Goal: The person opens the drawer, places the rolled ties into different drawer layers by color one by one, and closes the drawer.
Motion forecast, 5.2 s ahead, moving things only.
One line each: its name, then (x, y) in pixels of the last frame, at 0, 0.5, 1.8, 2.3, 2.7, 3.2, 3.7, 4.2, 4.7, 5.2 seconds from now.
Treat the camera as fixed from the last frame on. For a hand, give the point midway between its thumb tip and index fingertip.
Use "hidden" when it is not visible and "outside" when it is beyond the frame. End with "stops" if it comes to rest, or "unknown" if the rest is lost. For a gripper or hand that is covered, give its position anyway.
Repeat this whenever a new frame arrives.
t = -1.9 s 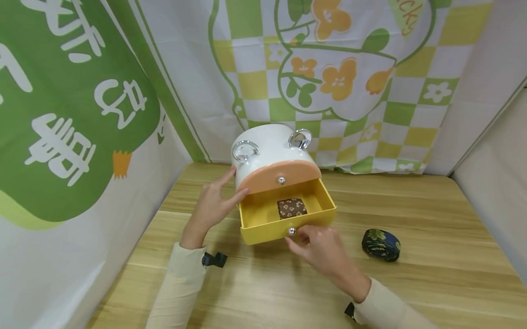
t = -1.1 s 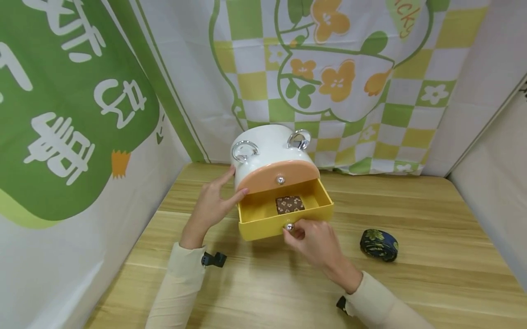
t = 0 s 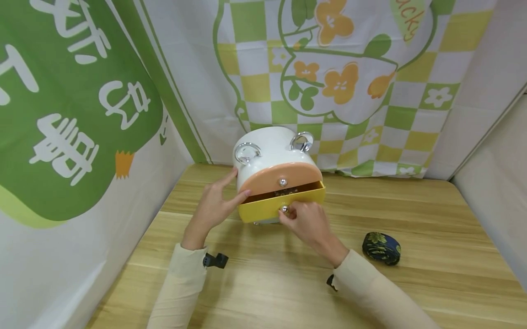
gray-green drawer: (268, 222) (268, 222) (268, 222) (278, 216) (277, 216) (276, 216) (279, 218) (283, 223) (288, 227) (289, 231)
right hand: (277, 214) (278, 211) (279, 220) (278, 224) (276, 220) (277, 221) (279, 225) (281, 232) (286, 247) (289, 250)

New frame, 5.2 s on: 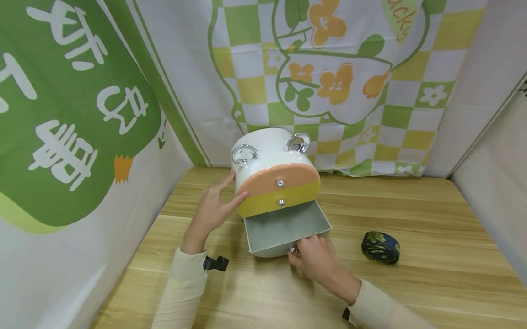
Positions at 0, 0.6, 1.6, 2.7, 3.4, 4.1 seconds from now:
dark blue floral rolled tie: (380, 248) (380, 248) (380, 248) (378, 245) (369, 225) (329, 210)
right hand: (288, 251) (303, 259) (370, 241) (369, 241) (363, 220) (322, 207)

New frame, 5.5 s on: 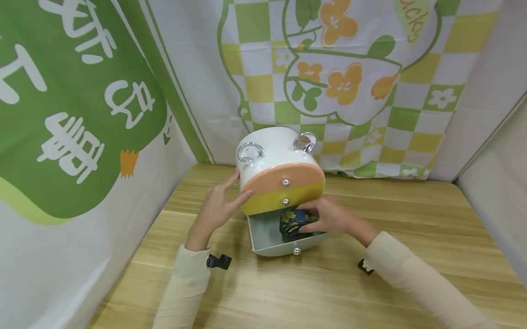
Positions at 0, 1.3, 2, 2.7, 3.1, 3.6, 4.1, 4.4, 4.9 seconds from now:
gray-green drawer: (289, 232) (289, 232) (289, 232) (291, 231) (291, 230) (289, 227) (285, 221) (284, 219) (281, 217)
right hand: (289, 221) (291, 219) (299, 245) (291, 258) (291, 254) (289, 247) (284, 235) (283, 230) (283, 225)

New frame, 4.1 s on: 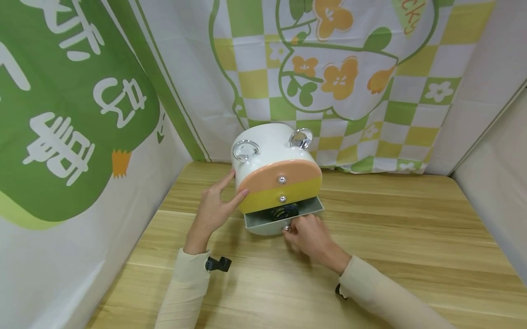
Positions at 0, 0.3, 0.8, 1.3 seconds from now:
right hand: (282, 233) (280, 227) (280, 223) (279, 220)

